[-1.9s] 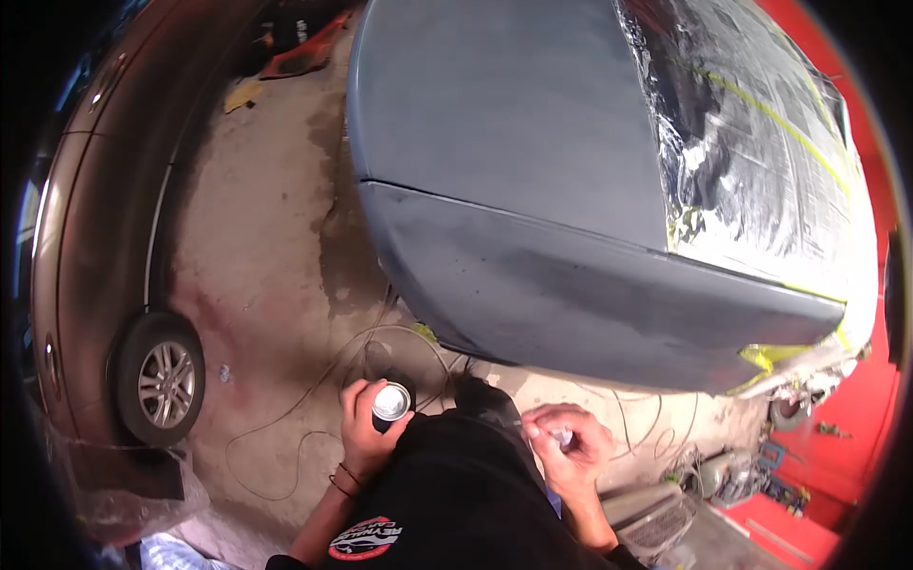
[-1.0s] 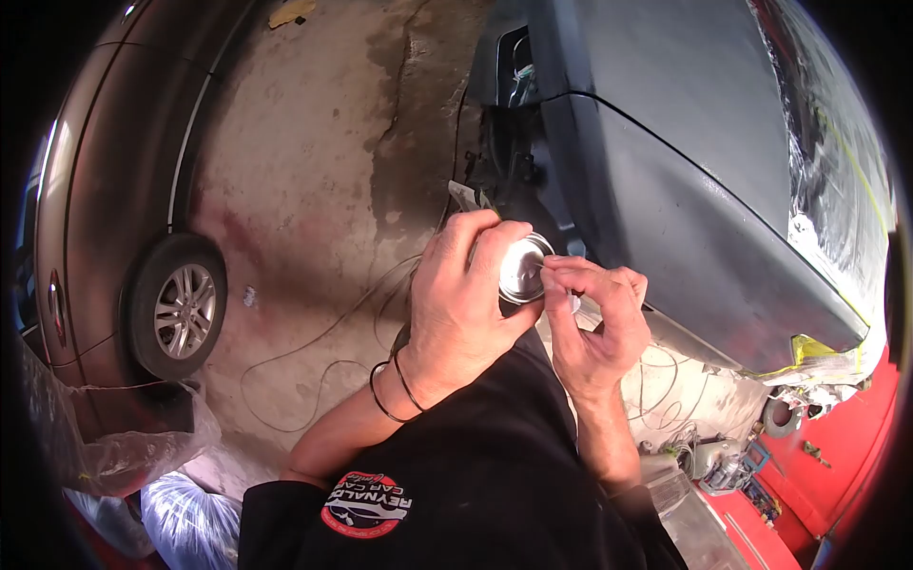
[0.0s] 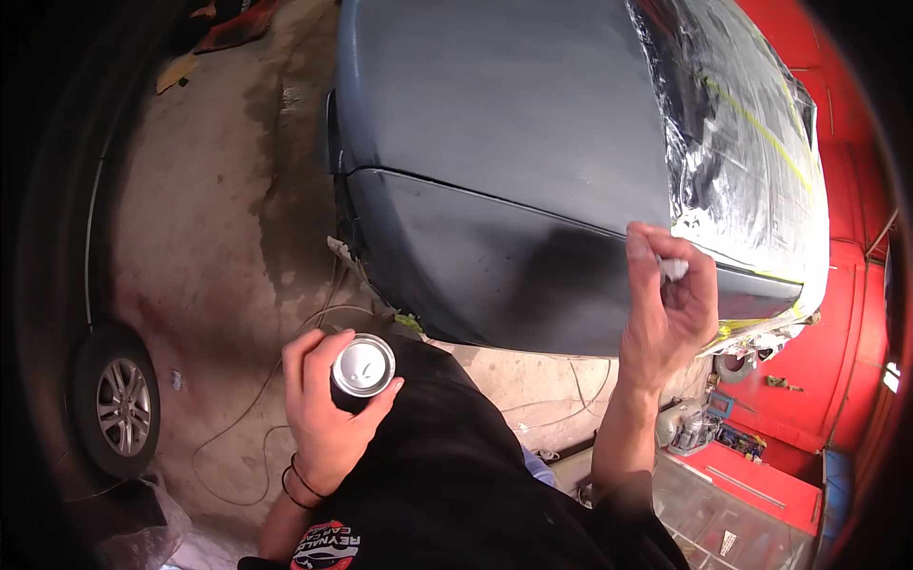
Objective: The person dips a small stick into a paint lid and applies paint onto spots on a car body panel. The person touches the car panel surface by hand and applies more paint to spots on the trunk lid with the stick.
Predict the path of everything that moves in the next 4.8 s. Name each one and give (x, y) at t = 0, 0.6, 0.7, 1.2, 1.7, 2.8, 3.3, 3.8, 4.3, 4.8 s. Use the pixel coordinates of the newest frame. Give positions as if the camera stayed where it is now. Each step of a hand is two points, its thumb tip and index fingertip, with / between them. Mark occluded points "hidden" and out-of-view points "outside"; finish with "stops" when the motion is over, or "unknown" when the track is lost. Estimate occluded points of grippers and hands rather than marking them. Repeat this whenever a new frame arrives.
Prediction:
small paint can with silver lid: (362, 368) (357, 352) (356, 350) (353, 352) (356, 352) (368, 379) (415, 357) (425, 346) (397, 349) (396, 350)
thin stick with white end: (645, 251) (600, 203) (599, 204) (595, 202) (594, 204) (586, 325) (480, 340) (452, 338) (521, 332) (622, 281)
right hand: (631, 244)/(650, 241) (607, 209)/(619, 206) (606, 210)/(619, 207) (606, 212)/(616, 207) (602, 210)/(616, 208) (585, 336)/(609, 336) (494, 347)/(511, 344) (467, 348)/(474, 345) (534, 342)/(556, 332) (633, 298)/(650, 280)

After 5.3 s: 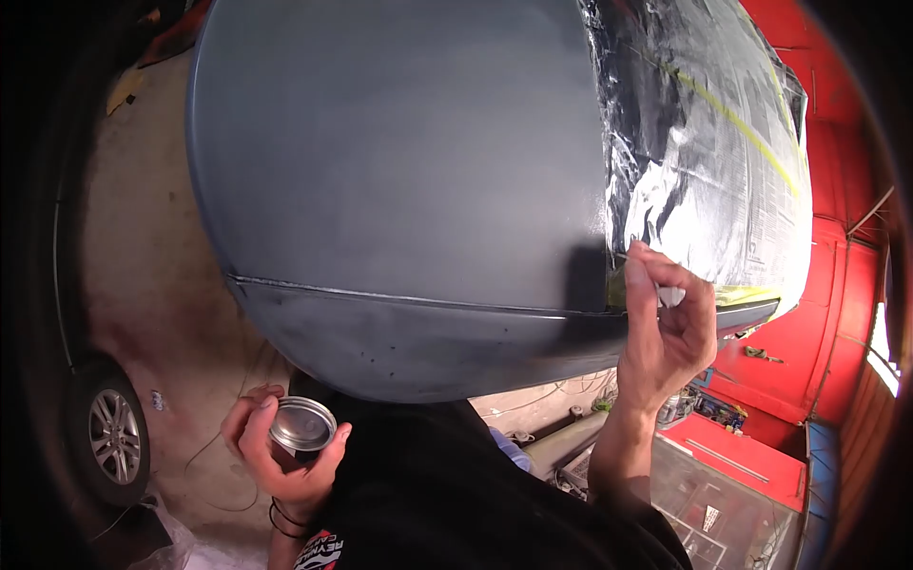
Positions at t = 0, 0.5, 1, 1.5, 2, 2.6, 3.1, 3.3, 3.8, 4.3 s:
small paint can with silver lid: (301, 426) (298, 435) (302, 436) (302, 436) (310, 459) (405, 515) (536, 454) (561, 443) (580, 428) (586, 427)
thin stick with white end: (626, 255) (603, 249) (603, 249) (607, 248) (487, 449) (498, 525) (602, 446) (617, 432) (630, 418) (635, 412)
left hand: (330, 427)/(264, 399) (326, 433)/(261, 412) (330, 434)/(266, 413) (330, 434)/(265, 413) (344, 455)/(279, 446) (427, 504)/(392, 510) (545, 448)/(532, 446) (568, 438)/(559, 435) (584, 423)/(581, 420) (591, 420)/(587, 420)
right hand: (630, 268)/(650, 265) (614, 262)/(629, 260) (613, 260)/(628, 258) (617, 262)/(632, 259) (507, 450)/(518, 450) (507, 519)/(515, 520) (602, 444)/(612, 442) (617, 430)/(627, 427) (630, 416)/(641, 413) (635, 409)/(646, 407)

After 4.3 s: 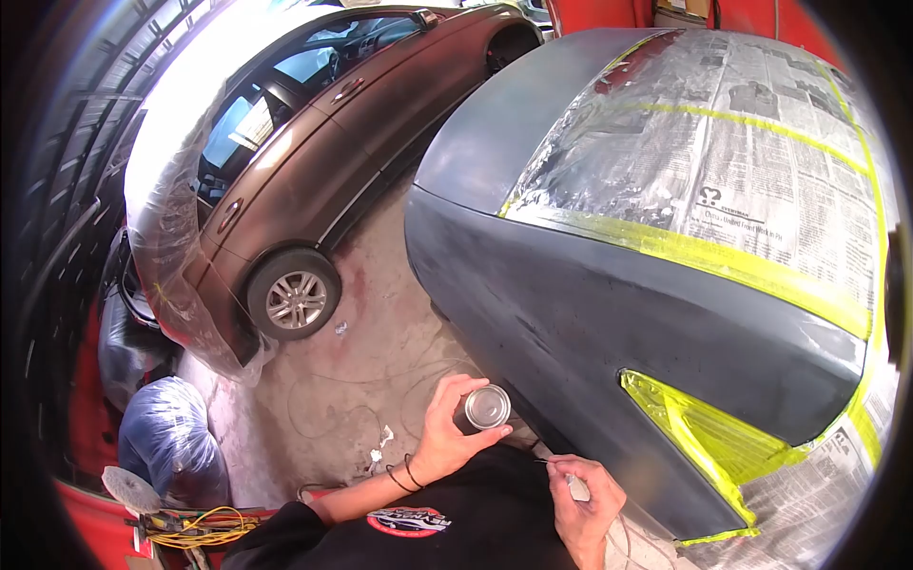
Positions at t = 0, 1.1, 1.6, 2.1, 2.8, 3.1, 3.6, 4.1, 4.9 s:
small paint can with silver lid: (485, 409) (455, 443) (428, 460) (423, 458) (464, 473) (486, 483) (517, 496) (541, 503) (527, 496)
thin stick with white end: (545, 460) (487, 425) (454, 452) (451, 454) (485, 463) (507, 472) (539, 481) (562, 489) (549, 480)
left hand: (503, 431)/(486, 384) (449, 469)/(449, 422) (419, 484)/(427, 441) (415, 483)/(416, 439) (413, 462)/(420, 456) (396, 483)/(404, 487) (391, 456)/(404, 448) (396, 427)/(412, 410) (407, 477)/(429, 461)
right hand: (554, 469)/(563, 467) (483, 428)/(484, 429) (458, 452)/(445, 440) (455, 450)/(440, 435) (490, 466)/(479, 459) (513, 478)/(502, 469) (544, 491)/(532, 472) (565, 497)/(556, 479) (555, 487)/(540, 469)

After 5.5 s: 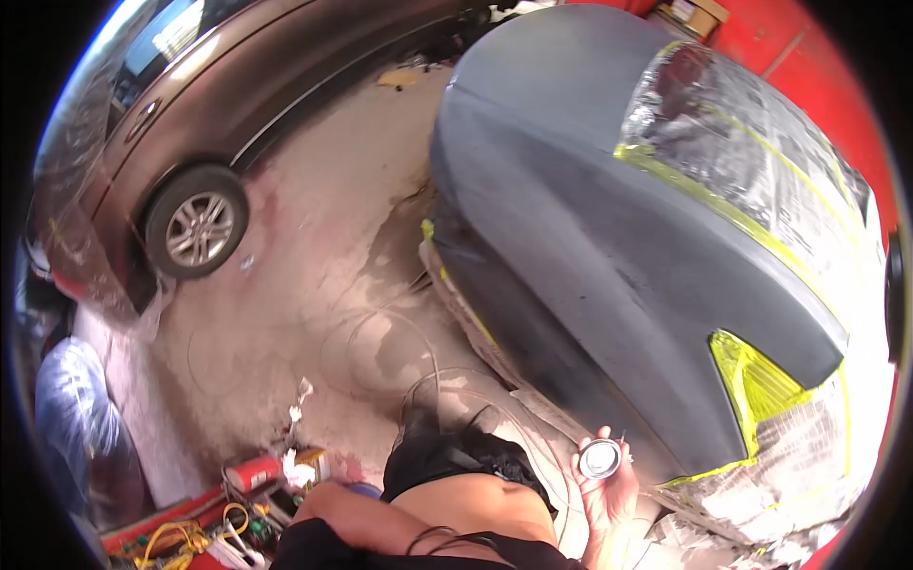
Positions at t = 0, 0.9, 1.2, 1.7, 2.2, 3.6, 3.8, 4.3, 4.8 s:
small paint can with silver lid: (599, 459) (616, 446) (629, 435) (568, 418) (476, 340) (451, 68) (462, 50) (467, 39) (470, 43)
thin stick with white end: (623, 439) (635, 417) (647, 406) (595, 391) (500, 312) (551, 87) (527, 46) (486, 28) (479, 35)
left hand: (556, 484)/(575, 459) (470, 497)/(476, 483) (412, 486)/(416, 473) (544, 458)/(530, 396) (472, 378)/(476, 299) (454, 87)/(453, 50) (461, 66)/(464, 34) (469, 53)/(468, 24) (473, 58)/(469, 29)
right hand: (631, 445)/(617, 439) (645, 421)/(638, 430) (656, 410)/(651, 421) (594, 389)/(587, 394) (513, 317)/(485, 319) (556, 86)/(562, 89) (530, 45)/(537, 49) (490, 29)/(495, 27) (487, 36)/(489, 30)

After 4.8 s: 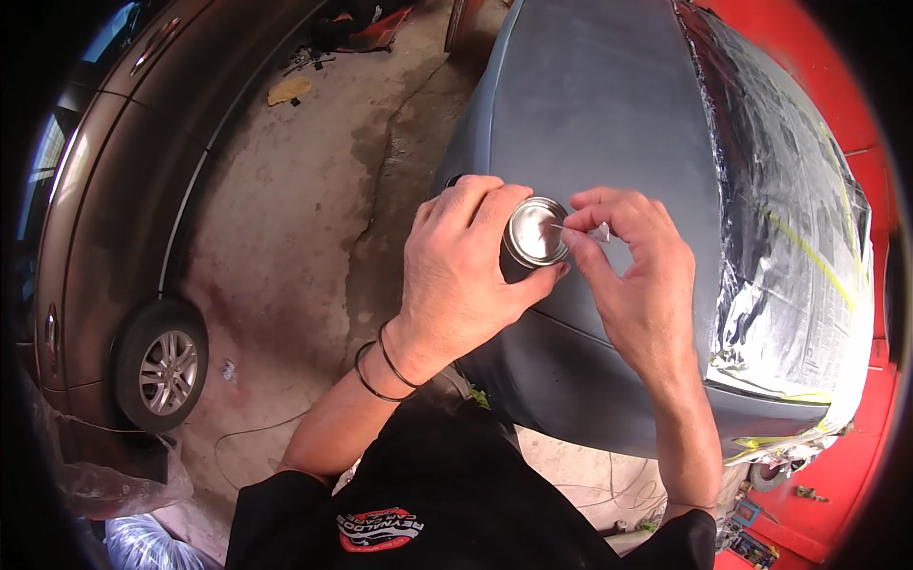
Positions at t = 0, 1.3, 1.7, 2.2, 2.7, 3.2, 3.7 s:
small paint can with silver lid: (536, 234) (562, 257) (550, 271) (544, 269) stops
thin stick with white end: (561, 227) (668, 218) (639, 163) stops
left hand: (545, 266)/(529, 196) (562, 286)/(560, 220) (542, 298)/(548, 232) (539, 297)/(541, 231) stops
right hand: (582, 235)/(586, 222) (667, 217)/(668, 213) (650, 167)/(651, 165) stops

